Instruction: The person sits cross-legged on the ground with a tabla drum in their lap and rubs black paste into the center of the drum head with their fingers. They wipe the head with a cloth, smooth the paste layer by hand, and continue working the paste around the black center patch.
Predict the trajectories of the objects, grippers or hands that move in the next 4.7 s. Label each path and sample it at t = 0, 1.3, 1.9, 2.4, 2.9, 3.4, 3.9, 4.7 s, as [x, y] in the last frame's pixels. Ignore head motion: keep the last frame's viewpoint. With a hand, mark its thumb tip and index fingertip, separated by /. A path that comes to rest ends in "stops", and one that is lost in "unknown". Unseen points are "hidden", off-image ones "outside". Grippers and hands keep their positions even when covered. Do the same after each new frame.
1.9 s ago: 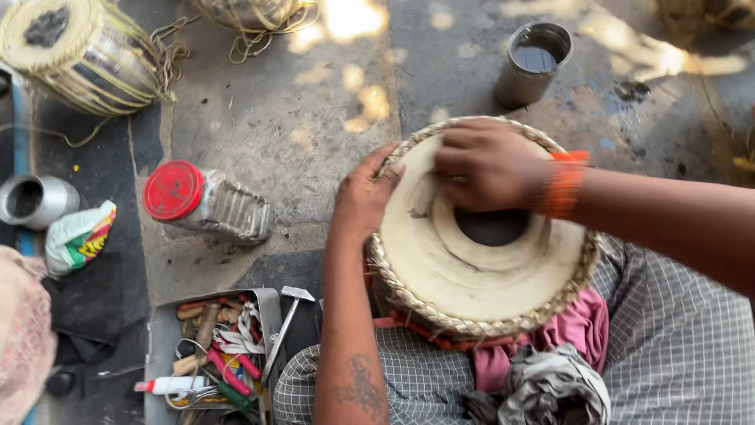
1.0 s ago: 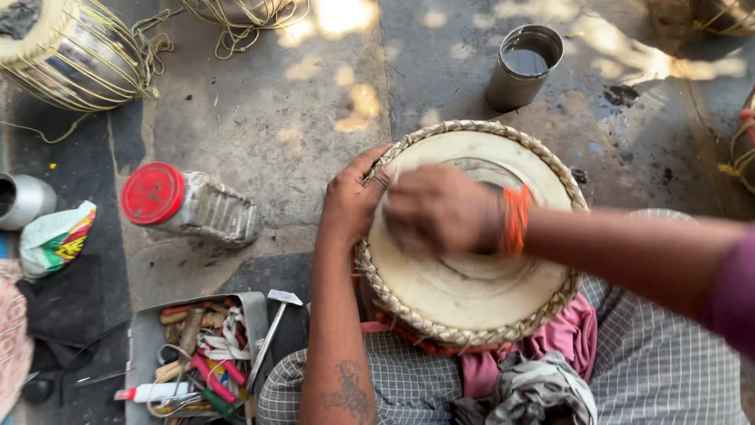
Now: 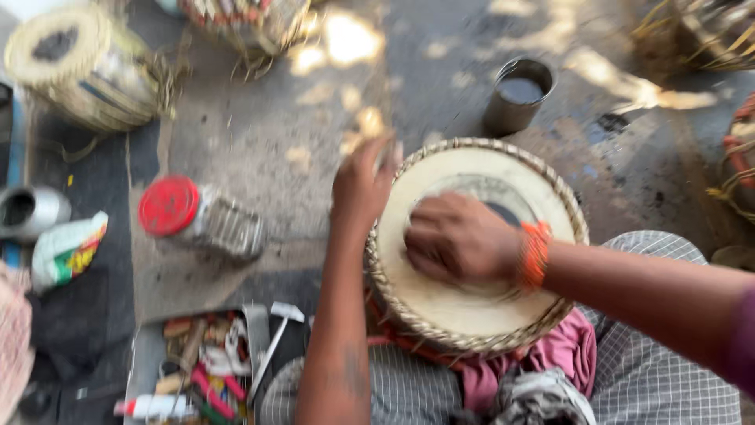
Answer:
tabla drum with cream head, black center and braided rim: [477, 246] [489, 241] [489, 238] [481, 238] [477, 229] [489, 236] [464, 236] [489, 231]
left hand: [406, 163]/[398, 141] [403, 184]/[394, 171] [396, 182]/[386, 173] [391, 182]/[380, 174] [392, 160]/[384, 154] [395, 185]/[386, 167] [398, 172]/[380, 158] [397, 182]/[391, 167]
right hand: [422, 250]/[433, 237] [460, 247]/[468, 236] [437, 254]/[447, 245] [444, 257]/[460, 250] [452, 261]/[461, 249] [450, 276]/[456, 261] [427, 272]/[439, 260] [456, 199]/[473, 187]

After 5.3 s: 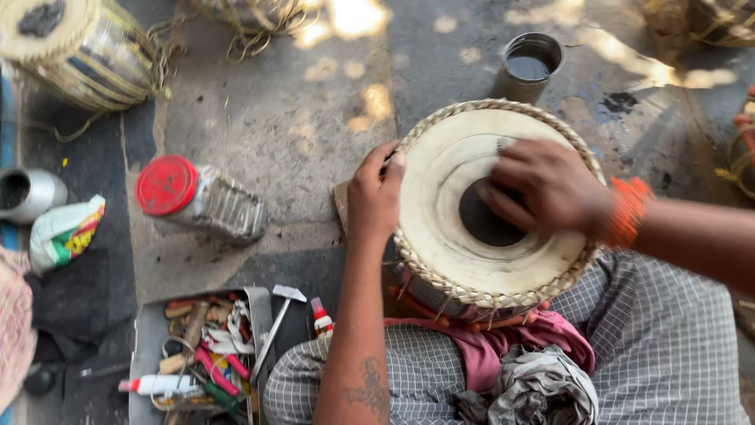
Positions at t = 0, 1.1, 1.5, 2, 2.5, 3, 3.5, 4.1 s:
tabla drum with cream head, black center and braided rim: [495, 210] [484, 223] [459, 234] [462, 244] [461, 239] [450, 244] [458, 244] [435, 257]
left hand: [398, 158]/[391, 142] [391, 168]/[387, 156] [368, 186]/[349, 180] [381, 179]/[380, 163] [370, 184]/[360, 180] [368, 179]/[366, 163] [465, 255]/[453, 195] [413, 266]/[402, 264]
right hand: [478, 197]/[491, 187] [468, 233]/[479, 220] [444, 186]/[463, 179] [437, 195]/[450, 180] [417, 192]/[434, 182] [417, 195]/[435, 186] [427, 214]/[423, 147] [534, 111]/[545, 80]

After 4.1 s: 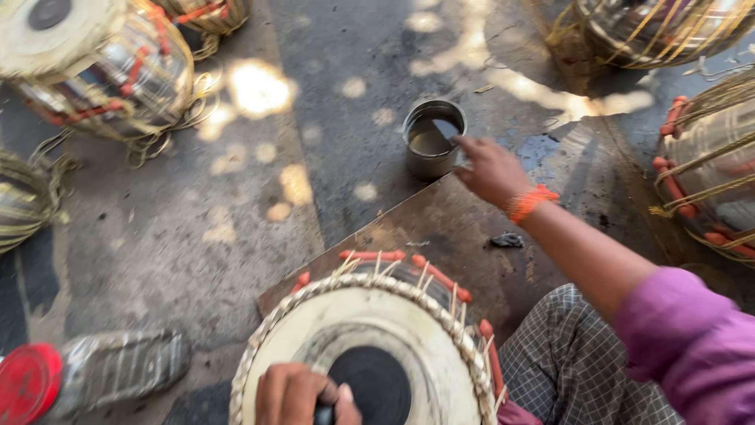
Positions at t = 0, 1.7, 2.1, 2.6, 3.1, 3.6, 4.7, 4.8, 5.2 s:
tabla drum with cream head, black center and braided rim: [366, 375] [371, 344] [361, 365] [359, 349] [362, 345] [356, 348] [356, 340] [357, 343] [360, 338]
steel cup of dark water: [433, 138] [585, 95] [567, 99] stops
left hand: [342, 392]/[326, 399] [349, 360]/[340, 352] [399, 369]/[389, 353] [368, 290]/[361, 298] [350, 251]/[348, 252] [371, 221]/[376, 225] [376, 237]/[369, 231] [355, 218]/[353, 215] [331, 230]/[334, 238]
right hand: [450, 168]/[455, 134] [575, 109]/[596, 89] [504, 213]/[520, 212] [433, 265]/[415, 242] [435, 263]/[419, 239] [422, 255]/[406, 241] [425, 255]/[404, 235] [421, 258]/[404, 236] [433, 258]/[410, 240]

